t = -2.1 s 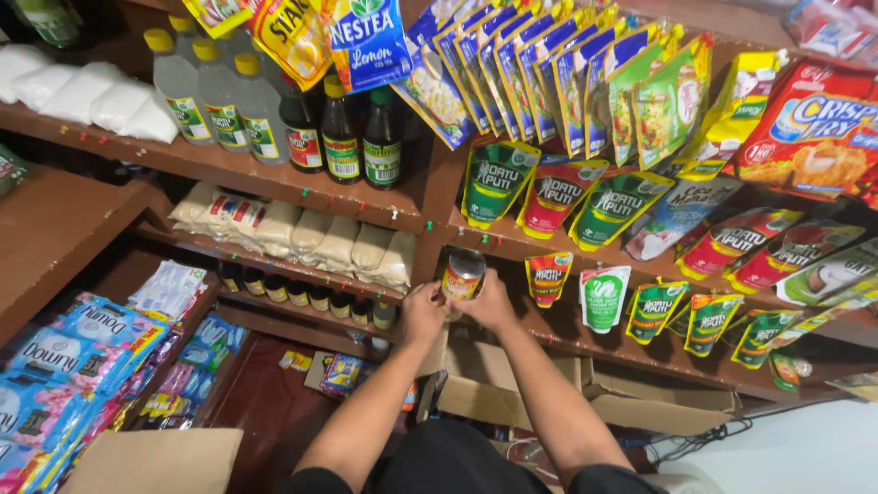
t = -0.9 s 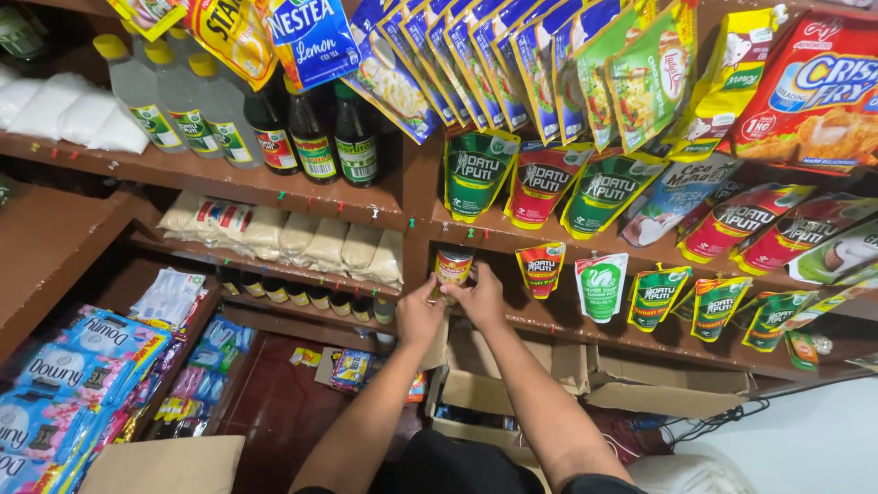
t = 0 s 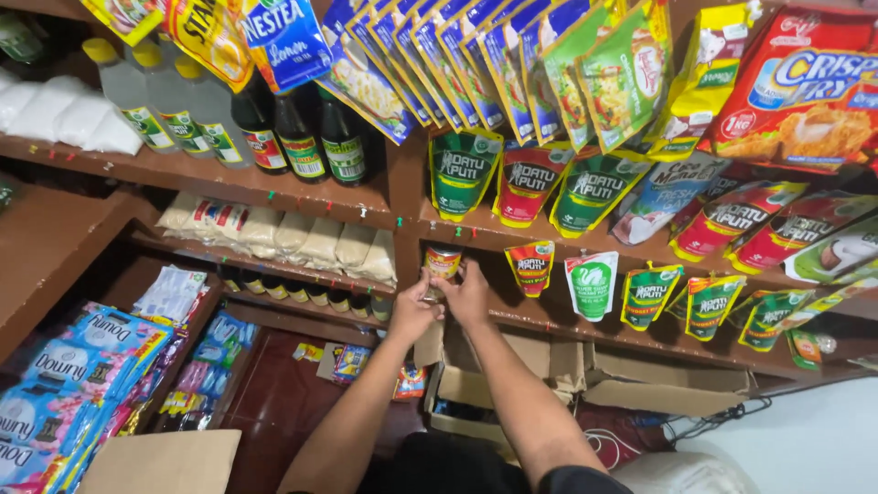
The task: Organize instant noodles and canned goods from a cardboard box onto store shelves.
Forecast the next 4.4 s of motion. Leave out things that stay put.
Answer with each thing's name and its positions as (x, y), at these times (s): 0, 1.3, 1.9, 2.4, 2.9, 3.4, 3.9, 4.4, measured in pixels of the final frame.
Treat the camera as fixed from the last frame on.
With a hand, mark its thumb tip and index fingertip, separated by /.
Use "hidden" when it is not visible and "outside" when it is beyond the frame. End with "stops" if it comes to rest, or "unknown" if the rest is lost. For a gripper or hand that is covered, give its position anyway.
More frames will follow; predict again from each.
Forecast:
stacked pair of red and yellow cans: (440, 268) (449, 268) (477, 286) stops
left hand: (439, 309)/(423, 270) (429, 340)/(427, 311) (378, 402)/(383, 404) outside/(227, 482) outside outside outside outside
right hand: (431, 280)/(455, 259) (434, 288)/(460, 265) (395, 403)/(393, 361) outside outside outside outside outside

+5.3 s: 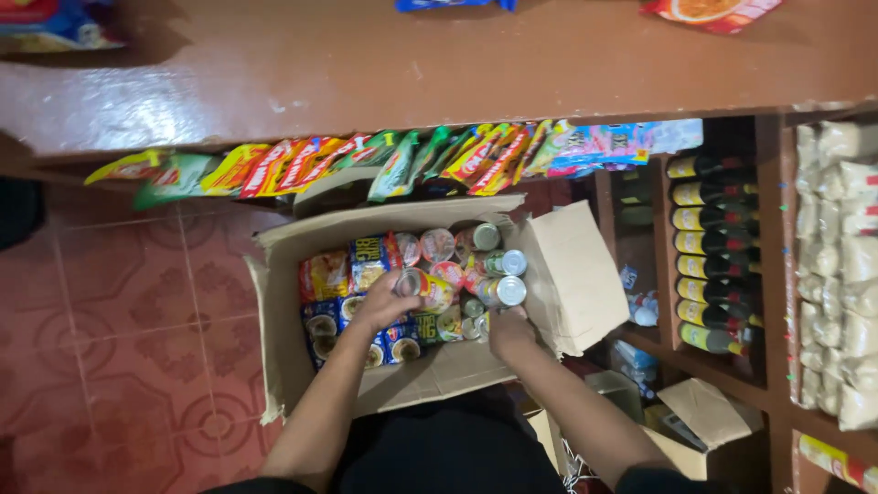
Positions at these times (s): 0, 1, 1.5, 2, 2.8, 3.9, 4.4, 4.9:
red and yellow can: (425, 287) (414, 318) (439, 335) (501, 347) outside outside outside outside
red and yellow can: hidden (461, 379) (490, 356) (646, 404) outside outside outside outside
left hand: (423, 301)/(415, 286) (413, 292)/(430, 297) (429, 303)/(471, 301) (502, 332)/(507, 293) (702, 462)/(707, 418) outside outside outside
right hand: (496, 325)/(495, 309) (480, 348)/(489, 346) (478, 301)/(490, 267) (559, 293)/(599, 260) (794, 485)/(865, 450) outside outside outside

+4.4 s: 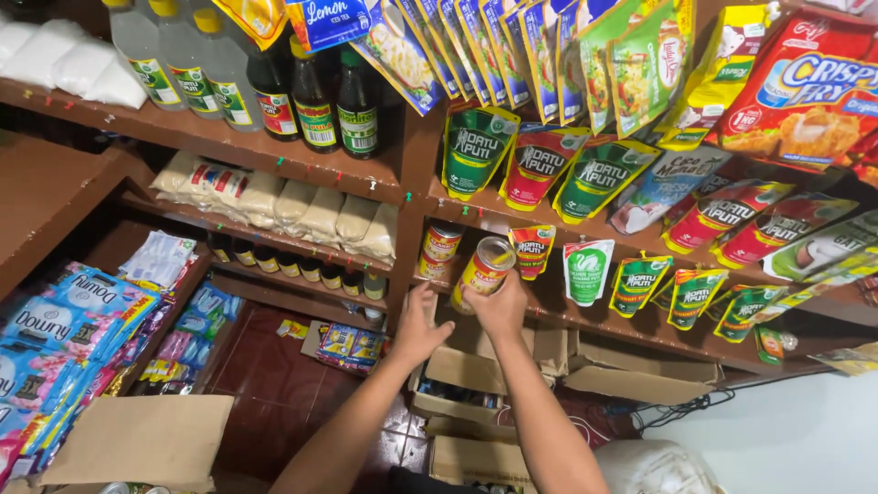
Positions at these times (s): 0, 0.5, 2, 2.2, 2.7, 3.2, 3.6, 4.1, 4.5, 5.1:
red and yellow can: (465, 296) (451, 264) (436, 257) (440, 251) (437, 289) (437, 289) (437, 289) hidden hidden hidden
red and yellow can: (487, 268) (464, 243) (443, 236) (447, 230) (447, 270) (447, 270) (447, 270) hidden hidden hidden
left hand: (454, 326)/(426, 281) (447, 298)/(419, 255) (445, 288)/(436, 256) (451, 280)/(444, 244) (435, 315)/(430, 286) (345, 389)/(350, 366) outside outside outside outside
right hand: (464, 284)/(491, 272) (454, 260)/(470, 252) (447, 257)/(472, 241) (449, 255)/(472, 238) (454, 274)/(484, 260) (350, 378)/(328, 364) (253, 433)/(253, 426) outside outside outside

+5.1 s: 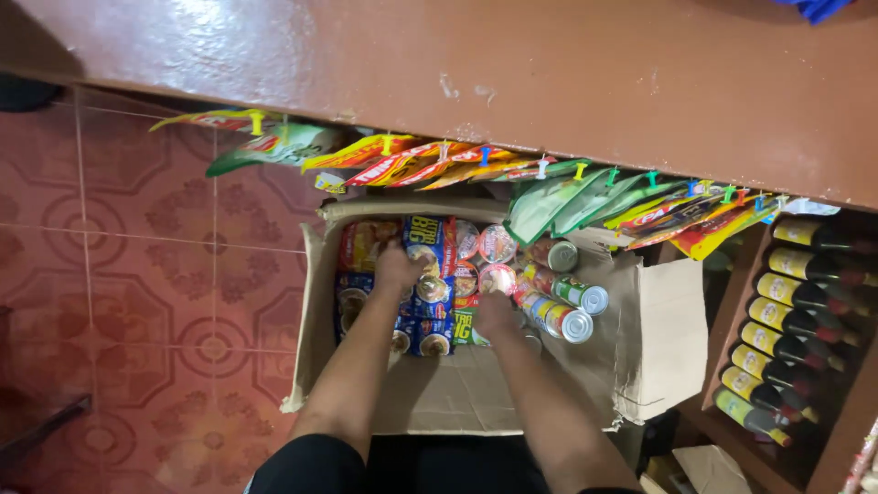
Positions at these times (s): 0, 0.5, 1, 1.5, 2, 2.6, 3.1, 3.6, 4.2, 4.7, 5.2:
blue Xtra Big noodle pack: (427, 244) (431, 243) (424, 267) (438, 288) (486, 343) (717, 424) (744, 338) (782, 189) (775, 153) (769, 184) (644, 223)
green Xtra Big noodle pack: (466, 328) (477, 317) (482, 333) (509, 357) (633, 457) outside outside outside outside outside outside
left hand: (427, 257)/(402, 244) (418, 260)/(408, 252) (410, 288)/(411, 277) (420, 315)/(422, 293) (488, 402)/(490, 349) outside/(787, 473) outside/(833, 392) (861, 268)/outside (870, 226)/outside outside (674, 345)/(628, 298)
right hand: (479, 316)/(483, 306) (483, 319)/(492, 283) (496, 331)/(493, 323) (533, 344)/(537, 339) (697, 430)/(688, 415) outside outside outside outside outside (764, 376)/(860, 283)

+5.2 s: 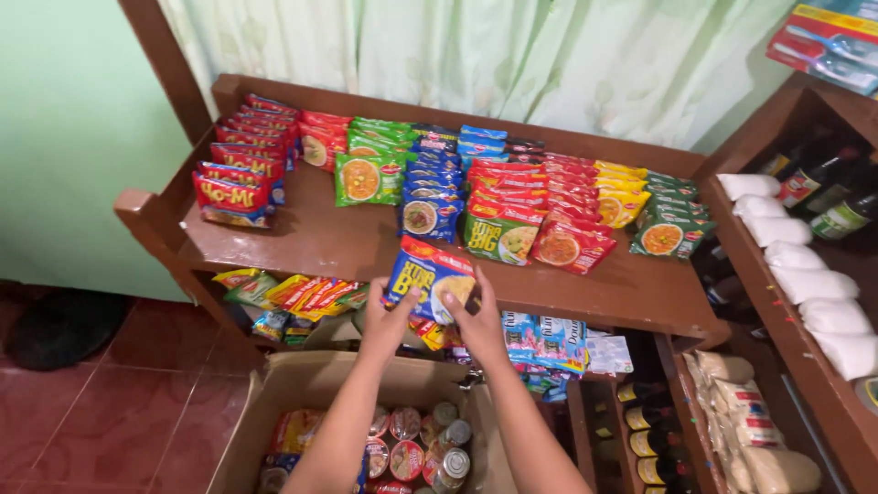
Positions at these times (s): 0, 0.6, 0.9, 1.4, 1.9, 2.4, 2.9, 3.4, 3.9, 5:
blue Xtra Big noodle pack: (431, 281) (415, 259) (415, 259) (415, 259) (415, 259) (415, 259) (415, 259) (415, 259) (415, 259) (367, 257)
small blue noodle pack: hidden hidden (370, 451) (376, 421) (380, 409) (385, 412) (368, 416) (390, 406) (439, 420) (427, 263)
small blue noodle pack: outside outside outside outside (402, 473) (385, 477) (407, 445) (431, 413) (488, 421) (459, 268)
left hand: (415, 290)/(404, 284) (337, 326)/(317, 317) (367, 445)/(359, 438) (395, 458)/(399, 443) (386, 440)/(397, 430) (374, 415)/(390, 394) (372, 413)/(365, 405) (400, 412)/(404, 384) (437, 414)/(445, 390) (367, 282)/(380, 266)
right hand: (447, 296)/(474, 268) (410, 338)/(415, 329) (416, 451)/(418, 446) (416, 466)/(412, 447) (417, 451)/(411, 427) (389, 476)/(397, 455) (408, 437)/(402, 425) (439, 401)/(432, 398) (503, 409)/(489, 394) (466, 264)/(472, 256)

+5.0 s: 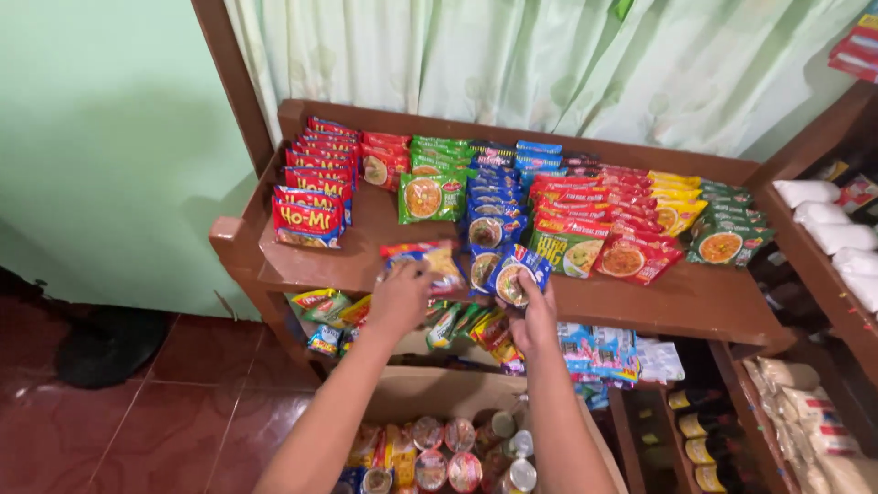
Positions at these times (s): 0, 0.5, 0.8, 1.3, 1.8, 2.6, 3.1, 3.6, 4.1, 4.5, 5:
blue Xtra Big noodle pack: (423, 265) (397, 261) stops
small blue noodle pack: (484, 270) (484, 264) (489, 254) (497, 250) (487, 243) (508, 241) stops
small blue noodle pack: (519, 276) (522, 282) (555, 273) (543, 266) (525, 252) (498, 261) (498, 260) (494, 260) (496, 265) (505, 268) (505, 268)
left hand: (427, 290)/(439, 273) (480, 278)/(473, 260) (479, 265)/(468, 252) (482, 258)/(457, 244) (498, 272)/(471, 265) (493, 271)/(470, 263) (493, 269)/(467, 250) (489, 267)/(466, 250) (494, 270)/(467, 250) (479, 284)/(468, 274) (429, 437)/(427, 423)
right hand: (525, 271)/(528, 263) (531, 281)/(529, 264) (568, 282)/(567, 265) (547, 274)/(552, 257) (538, 262)/(546, 253) (508, 276)/(525, 276) (513, 271)/(527, 274) (510, 273)/(522, 275) (516, 279)/(526, 277) (532, 349)/(535, 335) (498, 455)/(493, 439)

